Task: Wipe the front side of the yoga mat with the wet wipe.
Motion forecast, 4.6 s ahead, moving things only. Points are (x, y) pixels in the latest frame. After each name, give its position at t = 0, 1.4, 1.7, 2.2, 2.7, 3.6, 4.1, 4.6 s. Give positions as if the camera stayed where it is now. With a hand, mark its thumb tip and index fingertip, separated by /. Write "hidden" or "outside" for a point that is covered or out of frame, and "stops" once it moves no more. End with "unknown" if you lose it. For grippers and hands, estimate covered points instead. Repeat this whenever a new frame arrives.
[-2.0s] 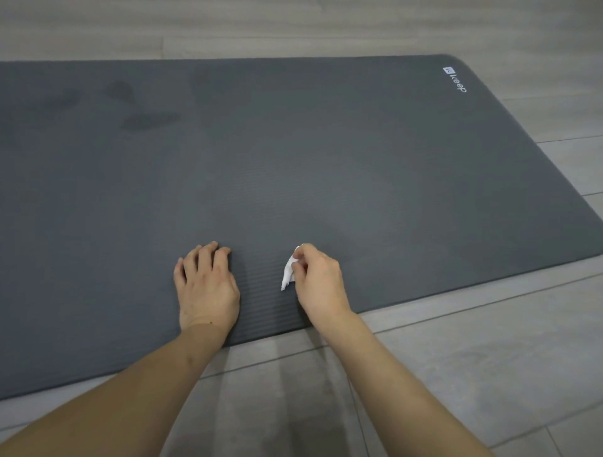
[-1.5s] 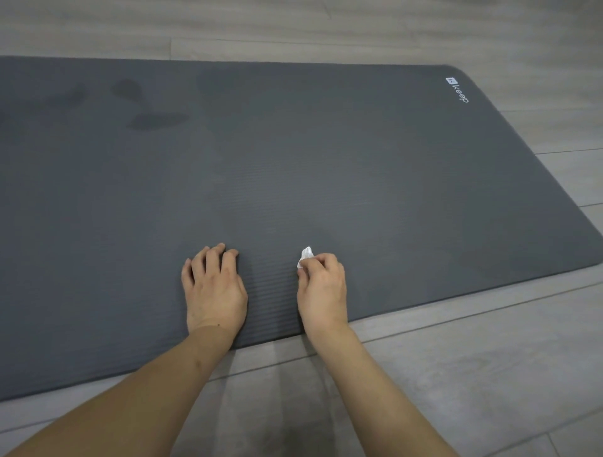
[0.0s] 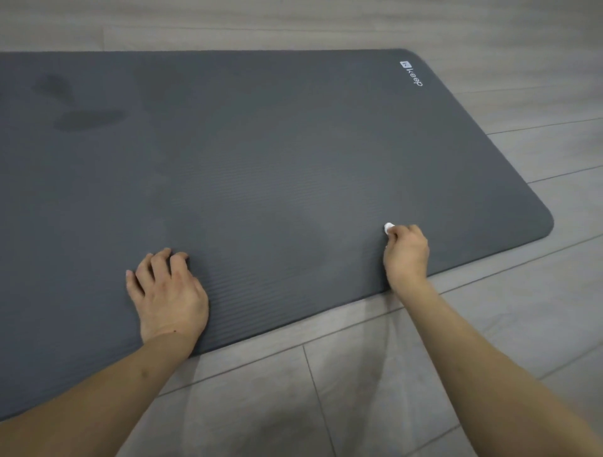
white wet wipe: (389, 228) (257, 286) (286, 270) (240, 254) (174, 207) (132, 115) (132, 111) (120, 85)
left hand: (181, 279)/(178, 266) (177, 279)/(177, 263) (152, 290)/(166, 270) (101, 291)/(105, 272) (75, 236)/(84, 229) (79, 174)/(87, 164) (82, 178)/(90, 169) (82, 179)/(91, 169)
right hand: (399, 233)/(396, 235) (267, 289)/(264, 285) (290, 277)/(289, 280) (245, 259)/(244, 259) (181, 211)/(177, 208) (138, 106)/(137, 111) (138, 110)/(139, 111) (129, 81)/(131, 88)

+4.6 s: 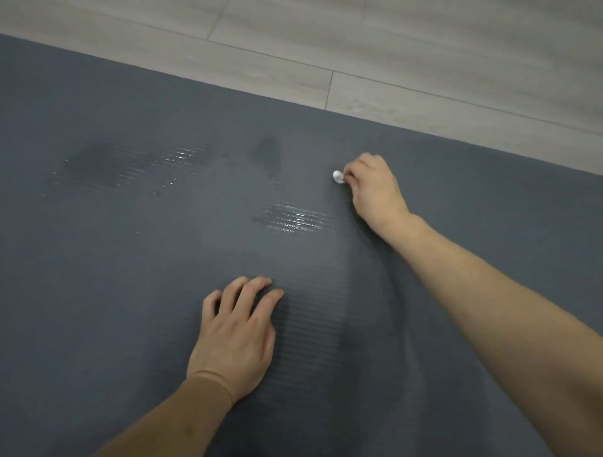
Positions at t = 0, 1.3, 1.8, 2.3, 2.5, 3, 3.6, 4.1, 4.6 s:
white wet wipe: (338, 176) (324, 206) (322, 222) (297, 103) (304, 110) (305, 113) (305, 117) (301, 106) (364, 118)
left hand: (264, 324)/(272, 297) (263, 325)/(273, 300) (261, 327)/(276, 302) (158, 134)/(168, 135) (163, 100)/(151, 84) (192, 99)/(154, 81) (193, 96)/(147, 69) (193, 95)/(150, 66) (192, 102)/(156, 80)
right hand: (350, 176)/(349, 183) (336, 211)/(333, 213) (332, 231)/(327, 233) (307, 117)/(303, 118) (311, 121)/(307, 124) (311, 119)/(310, 121) (310, 122)/(309, 123) (302, 114)/(300, 113) (365, 127)/(360, 134)

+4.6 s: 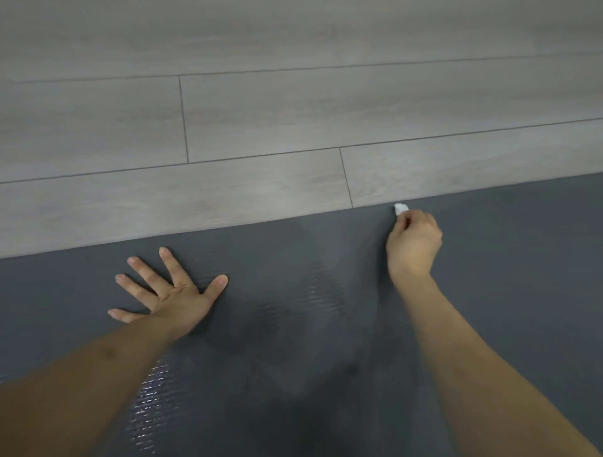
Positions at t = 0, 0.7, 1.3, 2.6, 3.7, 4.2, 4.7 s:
white wet wipe: (401, 209) (299, 219) (313, 225) (248, 244) (344, 243) (276, 274) (241, 289)
left hand: (231, 272)/(168, 250) (172, 296)/(129, 263) (166, 293)/(131, 262) (164, 292)/(130, 261) (190, 301)/(170, 267) stops
right hand: (406, 221)/(402, 227) (306, 230)/(306, 227) (318, 235)/(320, 233) (253, 256)/(256, 254) (357, 261)/(355, 254) (293, 288)/(285, 268) (259, 302)/(252, 282)

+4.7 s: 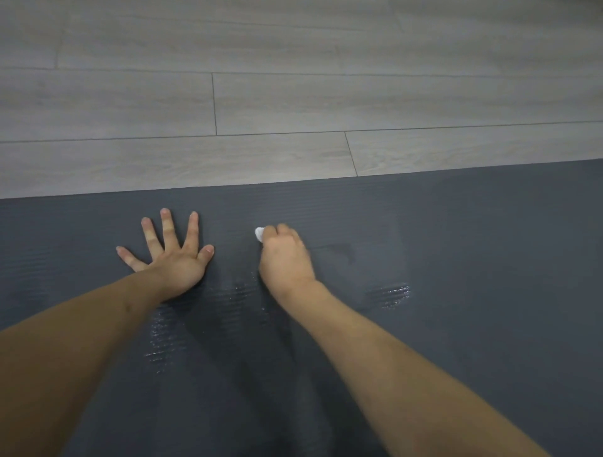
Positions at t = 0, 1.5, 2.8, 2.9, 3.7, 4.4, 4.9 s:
white wet wipe: (260, 234) (373, 213) (334, 275) (324, 283) (241, 207) (210, 260) (221, 214)
left hand: (214, 244)/(196, 216) (212, 244)/(194, 215) (210, 243)/(193, 214) (210, 243)/(193, 214) (181, 270)/(176, 237) stops
right hand: (276, 245)/(269, 230) (387, 221)/(386, 221) (345, 287)/(339, 287) (336, 290)/(332, 292) (253, 212)/(248, 213) (220, 255)/(220, 263) (235, 218)/(230, 220)

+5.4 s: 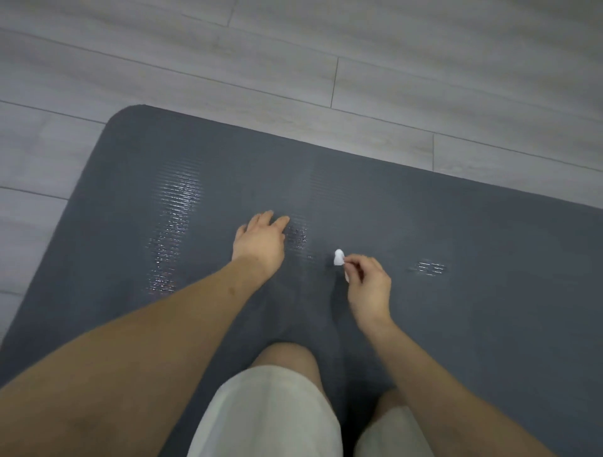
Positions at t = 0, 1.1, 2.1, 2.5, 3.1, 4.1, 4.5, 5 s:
white wet wipe: (339, 258) (489, 364) (402, 248) (456, 271) (442, 262) (402, 236) (341, 225) (343, 221)
left hand: (278, 233)/(282, 215) (397, 366)/(382, 327) (302, 292)/(300, 275) stops
right hand: (349, 266)/(343, 264) (495, 366)/(498, 372) (405, 257)/(400, 257) (464, 277)/(460, 285) (444, 267)/(439, 265) (409, 245)/(409, 245) (347, 234)/(344, 228) (348, 229)/(344, 225)

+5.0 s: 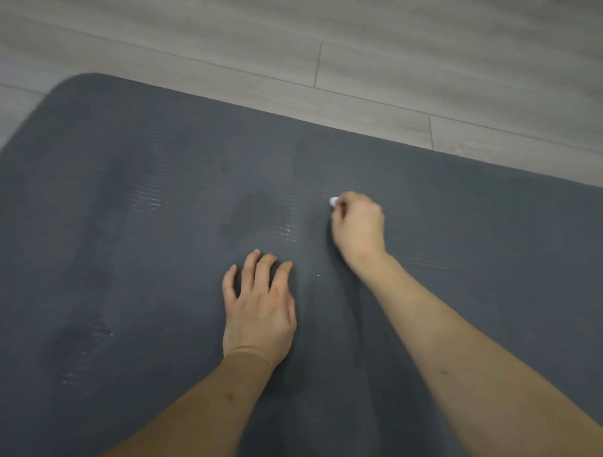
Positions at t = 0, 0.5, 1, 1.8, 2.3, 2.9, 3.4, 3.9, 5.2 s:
white wet wipe: (334, 202) (317, 228) (301, 180) (411, 269) (394, 268) (389, 270) (293, 276) (373, 291) (492, 339)
left hand: (281, 291)/(281, 267) (283, 290)/(283, 268) (276, 290)/(281, 269) (281, 294)/(288, 268) (281, 313)/(270, 271) (285, 324)/(270, 272) (269, 320)/(265, 273) (260, 334)/(250, 282) (290, 355)/(277, 302)
right hand: (340, 210)/(335, 207) (330, 234)/(324, 232) (312, 177)/(309, 177) (419, 277)/(419, 279) (406, 285)/(405, 284) (403, 288)/(403, 284) (301, 283)/(301, 275) (375, 304)/(373, 299) (495, 354)/(489, 347)

